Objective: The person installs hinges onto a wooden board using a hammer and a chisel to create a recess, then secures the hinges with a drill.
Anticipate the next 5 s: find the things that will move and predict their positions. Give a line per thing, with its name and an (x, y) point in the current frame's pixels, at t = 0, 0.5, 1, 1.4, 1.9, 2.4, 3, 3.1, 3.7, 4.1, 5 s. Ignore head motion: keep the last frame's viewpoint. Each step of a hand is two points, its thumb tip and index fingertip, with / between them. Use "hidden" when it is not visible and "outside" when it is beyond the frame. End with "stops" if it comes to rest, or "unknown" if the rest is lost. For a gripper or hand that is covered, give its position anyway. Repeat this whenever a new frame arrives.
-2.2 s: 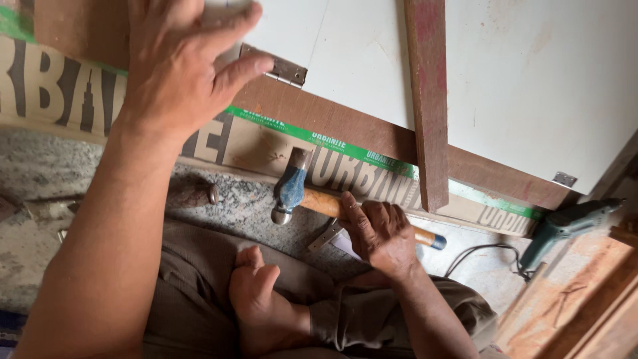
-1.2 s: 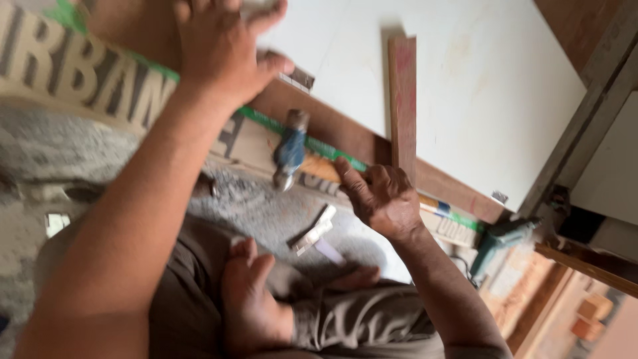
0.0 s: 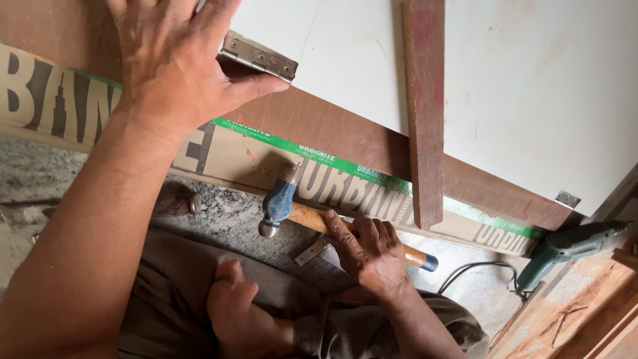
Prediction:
ball-peen hammer with blue head and wooden handle: (313, 219) (318, 215) (316, 213) (315, 215) (315, 214) (316, 213) (312, 213) (310, 213) (311, 213) (311, 214) (327, 217)
steel butt hinge: (259, 57) (273, 65) (272, 59) (280, 67) (283, 74) (291, 75) (283, 72) (283, 75) (283, 71) (288, 68) (276, 139)
left hand: (270, 90)/outside (252, 94)/(239, 8) (263, 83)/(232, 0) (269, 89)/(257, 73) (280, 88)/(266, 69) (289, 87)/(264, 78) (284, 117)/(289, 97) (287, 126)/(295, 95) (287, 130)/(286, 88) (288, 127)/(295, 76) outside
right hand: (332, 236)/(328, 209) (331, 233)/(332, 205) (330, 233)/(332, 205) (325, 236)/(329, 206) (322, 234)/(326, 203) (322, 235)/(326, 203) (319, 235)/(321, 203) (318, 235)/(320, 203) (319, 234)/(320, 201) (317, 234)/(313, 208) (316, 257)/(316, 239)

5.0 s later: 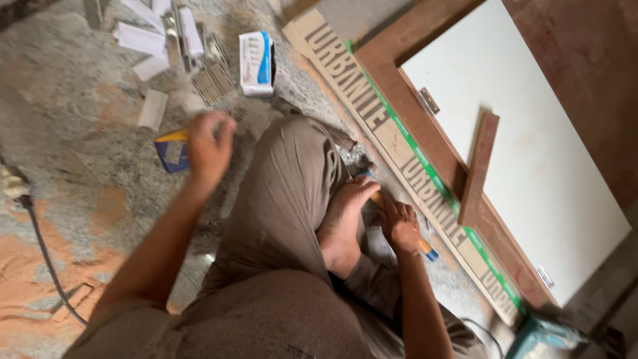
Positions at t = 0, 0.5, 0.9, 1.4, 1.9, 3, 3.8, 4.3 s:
teal corded electric drill: (546, 337) (546, 337) (546, 337) (546, 337) (551, 319) (462, 231) (468, 229) (465, 164)
small dark screw: hidden hidden hidden hidden hidden (446, 130) (443, 137) (436, 114)
left hand: (231, 121)/(225, 119) (224, 68)/(221, 66) unknown
right hand: (379, 213)/(387, 195) (403, 225)/(412, 215) (407, 228)/(418, 220) (482, 285)/(500, 281) (499, 312)/(536, 322) (463, 268)/(499, 247) (476, 262)/(500, 240) (468, 192)/(500, 167)

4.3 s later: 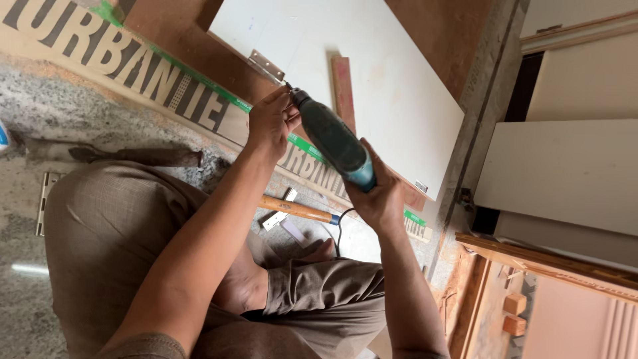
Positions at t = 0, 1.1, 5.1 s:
teal corded electric drill: (334, 138) (334, 107) (408, 124)
left hand: (288, 93)/(293, 89) (274, 80)/(271, 73) (274, 73)/(262, 57)
right hand: (346, 175)/(367, 139) (348, 143)/(354, 122) (397, 164)/(415, 148)

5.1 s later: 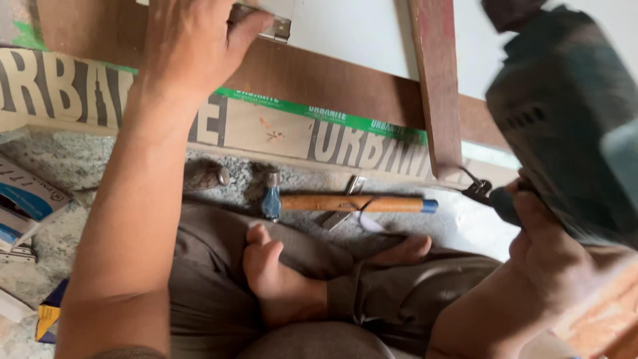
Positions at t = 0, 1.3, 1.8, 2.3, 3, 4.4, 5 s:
teal corded electric drill: (568, 115) (591, 106) (581, 98) (573, 95) (608, 101) outside outside
steel butt hinge: (263, 24) (266, 27) (258, 29) (249, 32) hidden (186, 235) (186, 235)
right hand: (523, 195)/(581, 164) (534, 176)/(570, 151) (530, 168)/(574, 137) (527, 163)/(567, 133) (543, 166)/(582, 142) outside outside

